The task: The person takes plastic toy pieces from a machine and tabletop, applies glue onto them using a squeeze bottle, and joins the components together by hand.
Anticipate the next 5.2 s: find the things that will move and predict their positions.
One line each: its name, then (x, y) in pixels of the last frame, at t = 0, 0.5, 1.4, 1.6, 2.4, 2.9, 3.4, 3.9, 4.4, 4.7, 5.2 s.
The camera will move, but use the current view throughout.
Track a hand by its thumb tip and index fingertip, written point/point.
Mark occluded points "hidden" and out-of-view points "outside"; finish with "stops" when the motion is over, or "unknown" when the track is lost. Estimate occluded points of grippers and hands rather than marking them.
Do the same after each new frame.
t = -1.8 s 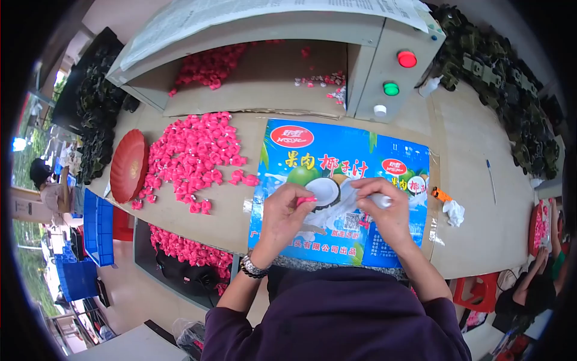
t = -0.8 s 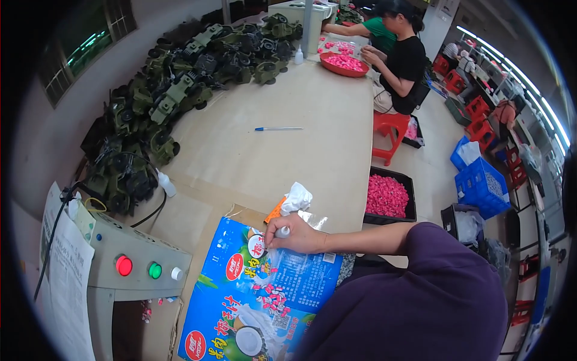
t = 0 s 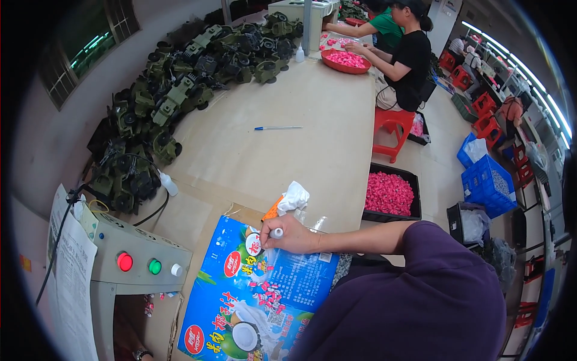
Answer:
white glue squeeze bottle: (277, 233) (278, 231) (283, 220) (285, 217) (290, 212) stops
handful of pink toy pieces: hidden hidden (246, 299) (234, 314) stops
pile of pink toy pieces: outside outside outside outside outside (128, 344) (126, 339) (126, 339) (126, 339) (126, 339) (127, 345)
left hand: (128, 282)/(121, 281) (127, 331)/(117, 328) (265, 304)/(235, 287) (231, 310)/(196, 298) (116, 360)/outside (105, 328)/(92, 331) unknown
right hand: (265, 245)/(265, 243) (266, 244)/(266, 243) (271, 234)/(271, 231) (273, 230)/(274, 227) (278, 223)/(280, 218) stops

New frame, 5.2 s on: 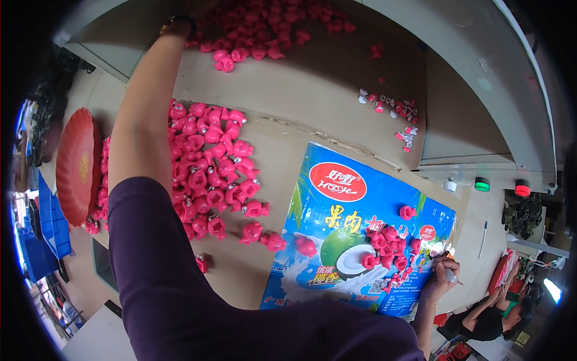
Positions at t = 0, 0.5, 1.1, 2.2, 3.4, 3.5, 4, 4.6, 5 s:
white glue squeeze bottle: (451, 276) (448, 272) (433, 264) (433, 255) (437, 275) (439, 277) (425, 271) (440, 278) (440, 304)
pile of pink toy pieces: (252, 26) (253, 29) (290, 32) stops
pink plastic toy piece: hidden hidden hidden hidden (403, 262) (403, 262) (408, 278) (414, 298) (400, 305)
right hand: (439, 262)/(444, 265) (436, 259)/(442, 261) (424, 254)/(428, 256) (428, 249)/(431, 250) (429, 267)/(432, 267) (431, 268)/(435, 269) (419, 275)/(425, 272) (427, 288)/(449, 272) (428, 308)/(445, 299)

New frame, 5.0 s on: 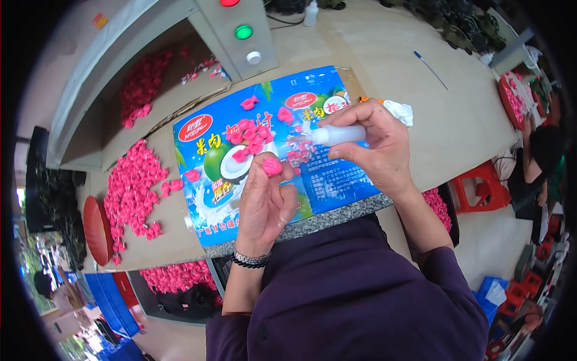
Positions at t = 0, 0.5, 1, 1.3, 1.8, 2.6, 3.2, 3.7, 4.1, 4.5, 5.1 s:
white glue squeeze bottle: (339, 135) (320, 151) (313, 163) (310, 166) (309, 171) (316, 165) (314, 169) (340, 123) (337, 131) (346, 124) (341, 130)
pink plastic toy piece: (271, 166) (262, 181) (265, 192) (266, 193) (265, 194) (261, 183) (262, 182) (252, 186) (247, 193) (284, 180) (270, 193)
left hand: (256, 164)/(272, 162) (241, 176)/(270, 178) (246, 173)/(272, 194) (248, 174)/(274, 192) (246, 176)/(276, 192) (257, 185)/(263, 175) (263, 184)/(261, 175) (246, 190)/(253, 178) (241, 198)/(249, 186) (283, 184)/(290, 173) (270, 195)/(273, 183)
right hand: (331, 152)/(332, 124) (321, 157)/(314, 139) (311, 170)/(302, 158) (307, 174)/(300, 162) (305, 180)/(298, 168) (311, 175)/(308, 159) (307, 180)/(305, 164) (334, 131)/(335, 105) (324, 140)/(327, 128) (337, 134)/(332, 125) (331, 134)/(327, 129)

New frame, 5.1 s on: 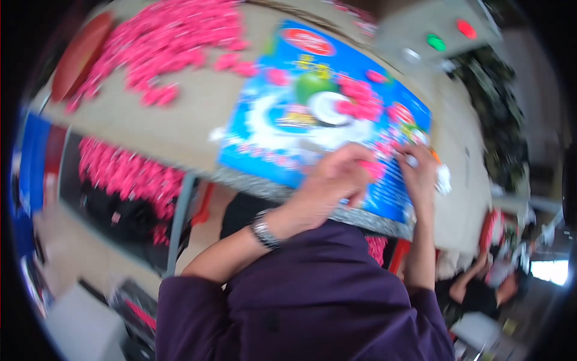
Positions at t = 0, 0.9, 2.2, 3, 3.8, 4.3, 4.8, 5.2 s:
white glue squeeze bottle: (412, 162) (407, 169) (413, 179) (409, 181) (403, 181) (400, 177) (397, 172) (398, 157)
pink plastic toy piece: (372, 169) (377, 172) (378, 182) (377, 183) (379, 180) (371, 177) (368, 172) hidden
left hand: (369, 171)/(373, 161) (376, 173)/(377, 167) (377, 185)/(376, 178) (378, 186)/(374, 181) (377, 167)/(376, 175) (375, 181)/(367, 177) (370, 173)/(362, 170) (234, 49)/(231, 33)
right hand: (402, 157)/(403, 151) (401, 166)/(405, 160) (387, 191)/(395, 182) (387, 185)/(395, 181) (390, 176)/(390, 165) (376, 178)/(394, 168) (374, 174)/(389, 163) (367, 113)/(378, 105)

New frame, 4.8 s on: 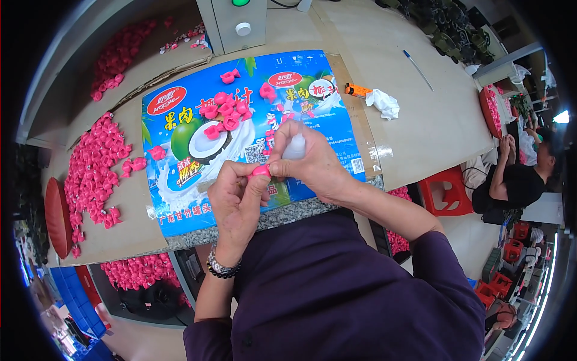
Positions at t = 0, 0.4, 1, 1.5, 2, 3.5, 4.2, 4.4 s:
white glue squeeze bottle: (295, 148) (277, 137) (246, 120) (276, 151) (299, 131) (293, 148) (299, 147) (299, 147)
pink plastic toy piece: (268, 92) (257, 102) (235, 124) (240, 147) (232, 162) (239, 173) stops
left hand: (262, 172)/(258, 173) (123, 160)/(115, 151) (213, 148)/(218, 124) (230, 157)/(225, 133) (222, 164)/(232, 150) (215, 161)/(249, 164) (229, 170)/(237, 157) (228, 174)/(238, 159)
right hand: (269, 169)/(279, 147) (248, 112)/(257, 94) (219, 141)/(224, 126) (248, 165)/(243, 145) (293, 146)/(290, 117) (300, 149)/(289, 140) (303, 150)/(294, 139) (302, 153)/(295, 139)

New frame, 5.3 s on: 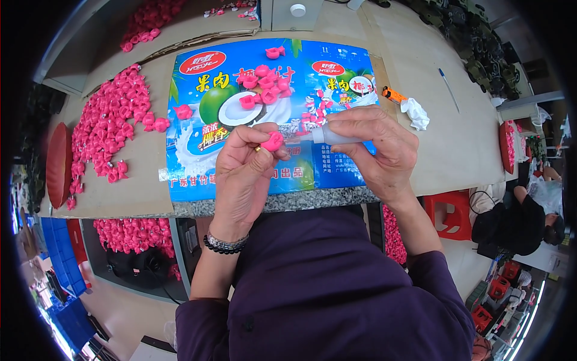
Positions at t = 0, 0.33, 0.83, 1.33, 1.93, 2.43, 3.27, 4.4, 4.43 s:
white glue squeeze bottle: (339, 134) (370, 99) (344, 99) (342, 109) (353, 111) (342, 134) (329, 129) (332, 115) (328, 117)
pink plastic toy piece: (272, 142) (262, 140) (255, 140) (264, 143) (283, 142) (297, 150) (287, 152) (167, 142) (167, 142)
pink plastic toy piece: (248, 102) (248, 102) (248, 102) (248, 102) (248, 102) (248, 102) (248, 102) (281, 121) (284, 126)
tiny pink and white toy part: hidden hidden hidden hidden (324, 115) (307, 146) (296, 148) hidden hidden
left hand: (268, 150)/(264, 138) (255, 148)/(257, 132) (244, 143)/(252, 133) (251, 146)/(259, 137) (275, 145)/(281, 134) (296, 153)/(296, 143) (286, 154)/(284, 145) (277, 131)/(272, 113) (283, 140)/(278, 121)
right hand: (339, 142)/(337, 127) (357, 111)/(364, 84) (333, 107)/(335, 99) (335, 111)/(336, 104) (334, 114)/(336, 108) (309, 151)/(319, 143) (296, 158)/(308, 139) (303, 117)/(305, 113) (300, 116)/(301, 113)

